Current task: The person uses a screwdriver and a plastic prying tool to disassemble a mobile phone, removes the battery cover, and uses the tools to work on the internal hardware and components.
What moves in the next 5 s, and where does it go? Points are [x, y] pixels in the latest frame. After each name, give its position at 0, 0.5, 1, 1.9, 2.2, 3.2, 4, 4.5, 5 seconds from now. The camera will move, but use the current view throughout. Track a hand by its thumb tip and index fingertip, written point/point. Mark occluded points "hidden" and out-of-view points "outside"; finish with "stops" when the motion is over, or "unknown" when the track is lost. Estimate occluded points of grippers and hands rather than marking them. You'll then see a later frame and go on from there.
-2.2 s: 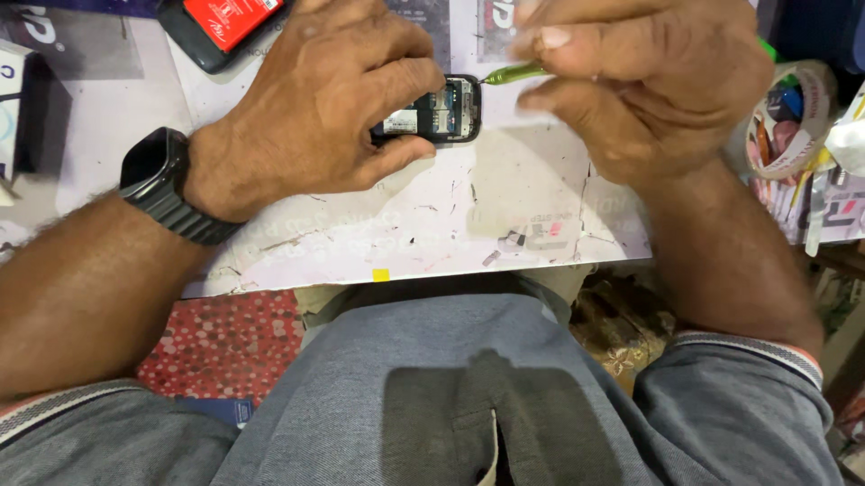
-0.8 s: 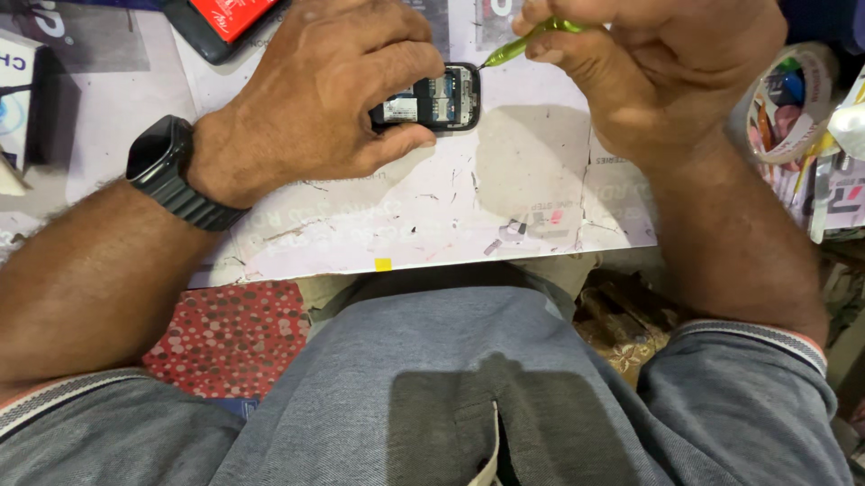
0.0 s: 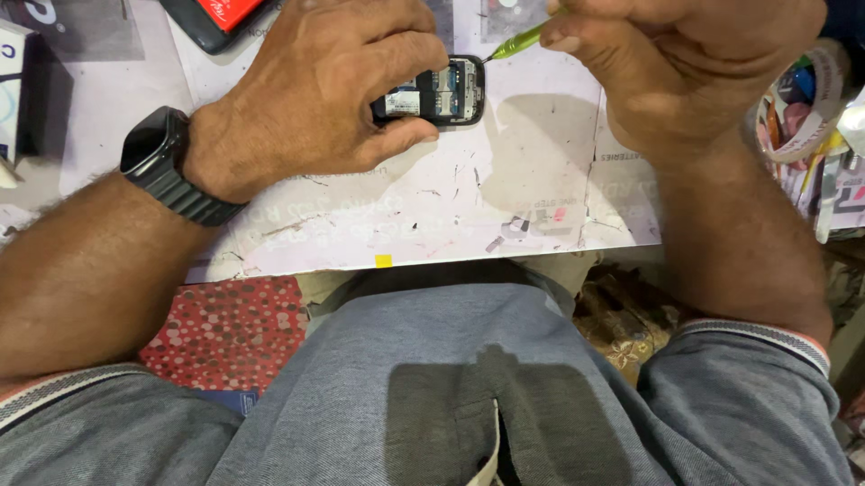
yellow-green precision screwdriver: [543, 31] [547, 30] [552, 24] [550, 26] [548, 30] [555, 23] [553, 31] [549, 28] [562, 21]
right hand: [551, 41]/[572, 25] [554, 40]/[573, 29] [561, 36]/[597, 26] [544, 48]/[573, 8] [556, 48]/[579, 29] [571, 30]/[581, 11] [567, 35]/[587, 16] [589, 44]/[625, 52] [575, 28]/outside

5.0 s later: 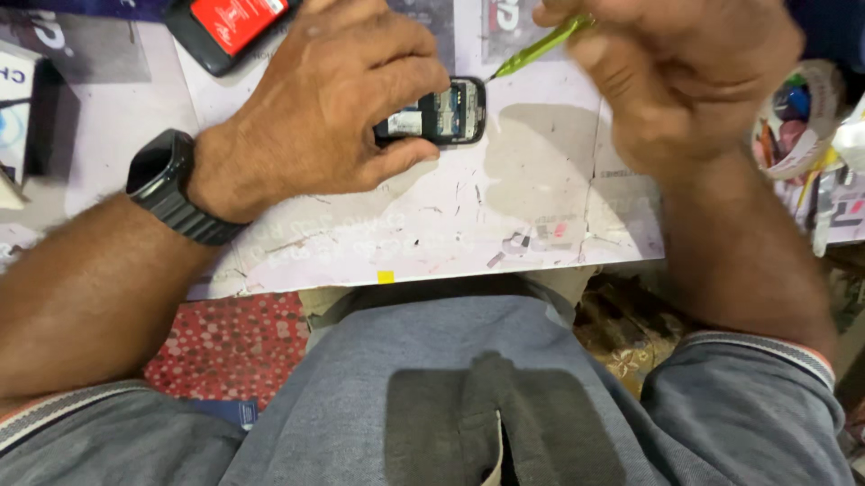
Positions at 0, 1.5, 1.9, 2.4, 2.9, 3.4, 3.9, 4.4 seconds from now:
black mobile phone body: [430, 111] [423, 113] [423, 113] [424, 113] [420, 112] [420, 117] [369, 107] [369, 107]
yellow-green precision screwdriver: [550, 42] [537, 39] [539, 41] [546, 42] [554, 44] [526, 70] outside outside
left hand: [428, 157]/[433, 90] [421, 160]/[433, 89] [421, 160]/[434, 90] [422, 158]/[431, 91] [432, 136]/[413, 78] [431, 121]/[411, 108] outside unknown
right hand: [563, 48]/[577, 22] [562, 18]/[567, 4] [568, 27]/[591, 7] [571, 26]/[585, 11] [596, 33]/outside [572, 59]/[620, 8] outside outside

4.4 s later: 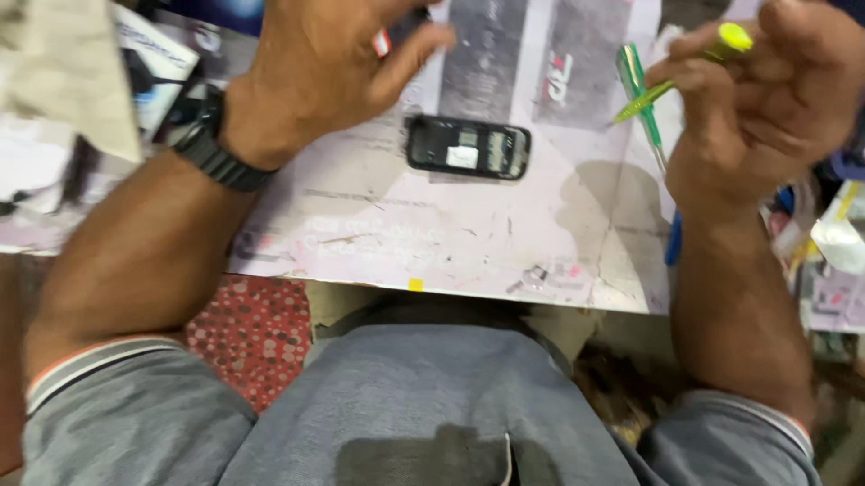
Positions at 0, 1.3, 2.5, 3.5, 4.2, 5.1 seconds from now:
black mobile phone body: [468, 147] [527, 120] [523, 89] [526, 91] [528, 91] [519, 93]
yellow-green precision screwdriver: [676, 81] hidden [656, 157] stops
right hand: [688, 61]/[748, 21] [528, 154]/[550, 58] [531, 143]/[511, 36] [533, 140]/[514, 43] [534, 137]/[516, 43] [526, 141]/[514, 47]

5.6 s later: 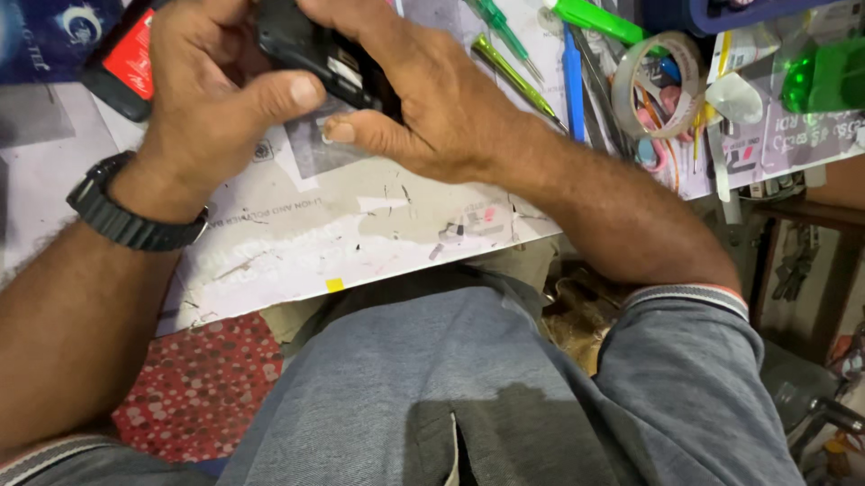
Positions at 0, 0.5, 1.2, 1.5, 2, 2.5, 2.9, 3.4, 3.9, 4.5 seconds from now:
black mobile phone body: [328, 57] [328, 72] [316, 62] [309, 61] [325, 56] [336, 58] [333, 80] [339, 91] [316, 83] [309, 74]
long flat dark prying blade: [592, 115] [592, 115] [592, 115] [592, 115] [592, 115] [598, 94] [572, 116] [571, 134] [552, 134] [677, 167]
left hand: [305, 78]/[301, 36] [291, 39]/[304, 69] [307, 51]/[295, 1] [300, 48]/outside [321, 40]/outside [327, 42]/[319, 5] [315, 66]/[322, 59] [302, 54]/[314, 76] [292, 37]/[309, 61] [304, 62]/[283, 23]

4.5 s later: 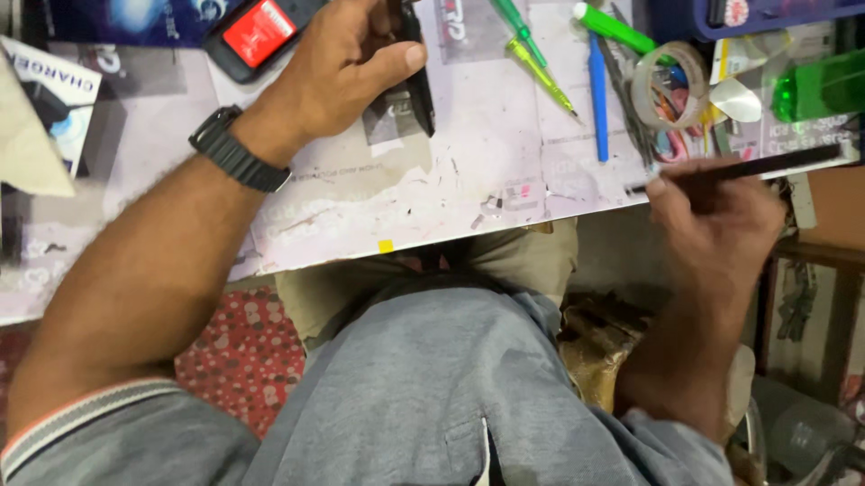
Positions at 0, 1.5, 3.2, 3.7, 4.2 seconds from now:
black mobile phone body: [415, 68] [393, 32] [384, 61] [381, 60] [376, 25]
long flat dark prying blade: [737, 169] outside hidden hidden outside
left hand: [416, 56]/[401, 24] [425, 74]/outside [389, 26]/[381, 50] [385, 34]/[368, 58] [377, 28]/outside
right hand: [652, 180]/[662, 173] [468, 14]/outside unknown

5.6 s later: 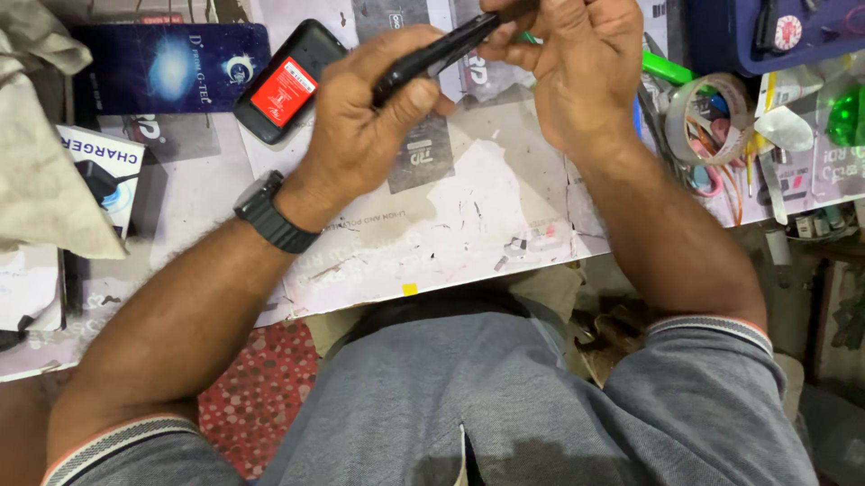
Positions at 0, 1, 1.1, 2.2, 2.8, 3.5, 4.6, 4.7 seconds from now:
black mobile phone body: [435, 57] [427, 114] [425, 119] [408, 111] [414, 117] [428, 115] [397, 77] [400, 73]
long flat dark prying blade: [520, 8] [540, 90] [529, 103] [549, 94] [545, 106] [561, 90] [457, 123] [453, 125]
left hand: [428, 90]/[437, 43] [457, 144]/[429, 62] [455, 150]/[426, 78] [387, 95]/[402, 80] [397, 96]/[411, 81] [456, 141]/[427, 82] [343, 18]/[372, 34] [340, 16]/[378, 28]
right hand: outside [482, 92]/[493, 72] [474, 100]/[486, 84] [441, 97]/[454, 81] [437, 99]/[453, 87] [455, 83]/[470, 72] [414, 122]/[433, 86] [416, 113]/[431, 82]

